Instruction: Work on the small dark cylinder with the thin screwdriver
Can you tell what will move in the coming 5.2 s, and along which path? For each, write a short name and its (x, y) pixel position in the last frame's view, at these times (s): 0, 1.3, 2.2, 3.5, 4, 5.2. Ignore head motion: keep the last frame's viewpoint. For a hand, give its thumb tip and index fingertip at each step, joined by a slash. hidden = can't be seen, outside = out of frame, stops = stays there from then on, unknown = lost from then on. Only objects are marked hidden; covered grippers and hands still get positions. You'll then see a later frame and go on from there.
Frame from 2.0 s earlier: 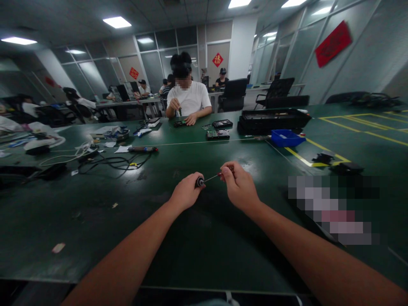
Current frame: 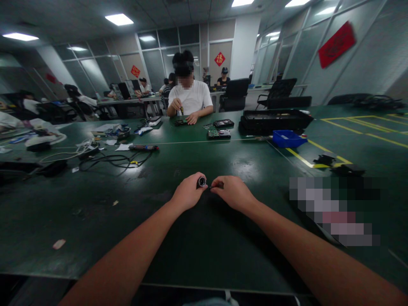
thin red-handled screwdriver: hidden (218, 181) hidden (215, 173) (212, 178) (221, 171)
left hand: (205, 186)/(206, 182) (209, 189)/(214, 184) (206, 183)/(205, 179) stops
right hand: (213, 189)/(211, 188) (210, 182)/(209, 183) (214, 176)/(210, 179) (219, 171)/(217, 169) (211, 176)/(220, 183) (229, 162)/(225, 166)

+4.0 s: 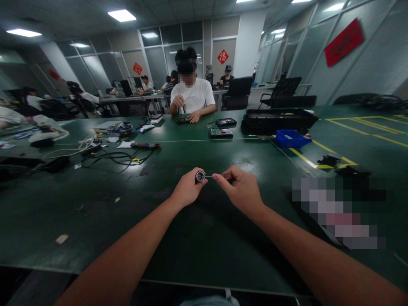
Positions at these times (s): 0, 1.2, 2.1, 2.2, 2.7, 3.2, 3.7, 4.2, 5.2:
thin red-handled screwdriver: (215, 177) (224, 169) (217, 176) (216, 177) (214, 177) (217, 173) (226, 170) (228, 169) hidden
right hand: (214, 175)/(224, 182) (234, 160)/(229, 164) (218, 170)/(230, 182) (217, 172)/(230, 184) (215, 176)/(222, 179) (224, 169)/(222, 166) (233, 159)/(231, 164) (230, 163)/(226, 165) (211, 187)/(209, 187)

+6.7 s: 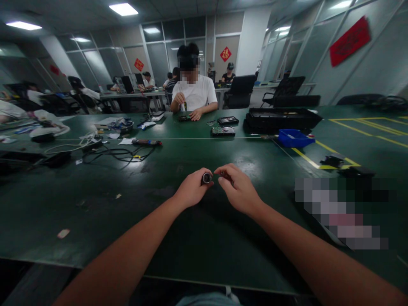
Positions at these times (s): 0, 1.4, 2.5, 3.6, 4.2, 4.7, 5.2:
right hand: (220, 177)/(214, 175) (224, 168)/(229, 177) (226, 168)/(224, 166) (230, 164)/(227, 164) (221, 169)/(231, 180) (217, 173)/(226, 179) (221, 172)/(218, 176)

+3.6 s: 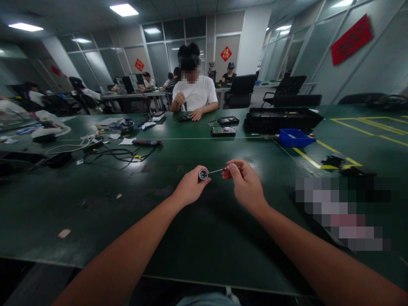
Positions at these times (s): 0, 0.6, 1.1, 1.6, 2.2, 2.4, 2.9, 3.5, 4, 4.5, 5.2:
right hand: (230, 164)/(227, 165) (221, 169)/(231, 180) (217, 173)/(226, 179) (221, 172)/(218, 176) (219, 176)/(216, 168) (220, 174)/(216, 174) (233, 160)/(228, 166) (230, 163)/(228, 166) (222, 170)/(223, 170) (222, 170)/(219, 167) (221, 167)/(221, 159)

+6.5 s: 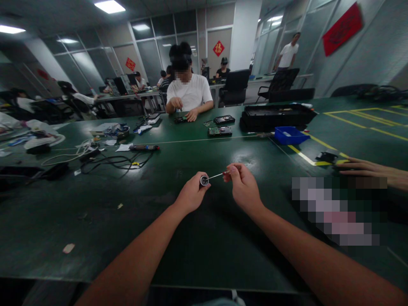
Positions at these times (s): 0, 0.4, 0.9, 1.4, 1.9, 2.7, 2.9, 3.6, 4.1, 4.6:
thin red-handled screwdriver: (223, 173) (220, 179) (224, 175) (222, 175) (221, 174) (218, 174) (225, 173) (220, 174) (217, 179) (226, 173)
right hand: (231, 166)/(227, 169) (221, 178)/(219, 179) (232, 163)/(226, 168) (230, 167)/(226, 169) (228, 169)/(225, 169) (225, 172)/(223, 170) (231, 163)/(228, 168) (224, 169)/(223, 171) (219, 180)/(214, 178) (233, 162)/(228, 169)

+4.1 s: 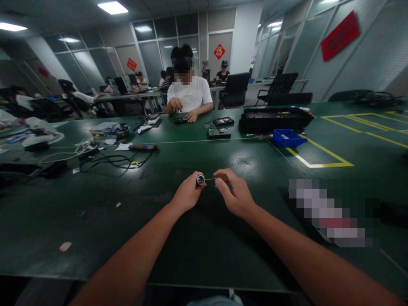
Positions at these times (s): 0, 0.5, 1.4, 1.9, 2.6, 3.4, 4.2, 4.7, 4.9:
thin red-handled screwdriver: (215, 178) (224, 173) (224, 176) hidden hidden (218, 184) (219, 178) (220, 173) (217, 176)
left hand: (204, 184)/(204, 181) (203, 184)/(205, 180) (201, 186)/(205, 180) (202, 185)/(204, 180) (202, 186)/(205, 182) (209, 189)/(214, 182) (206, 186)/(208, 180) stops
right hand: (217, 180)/(213, 177) (231, 162)/(226, 169) (229, 167)/(226, 173) (210, 195)/(212, 191) (218, 195)/(213, 197) (210, 185)/(208, 182) (216, 179)/(212, 180) (228, 171)/(223, 167) (222, 174)/(218, 171)

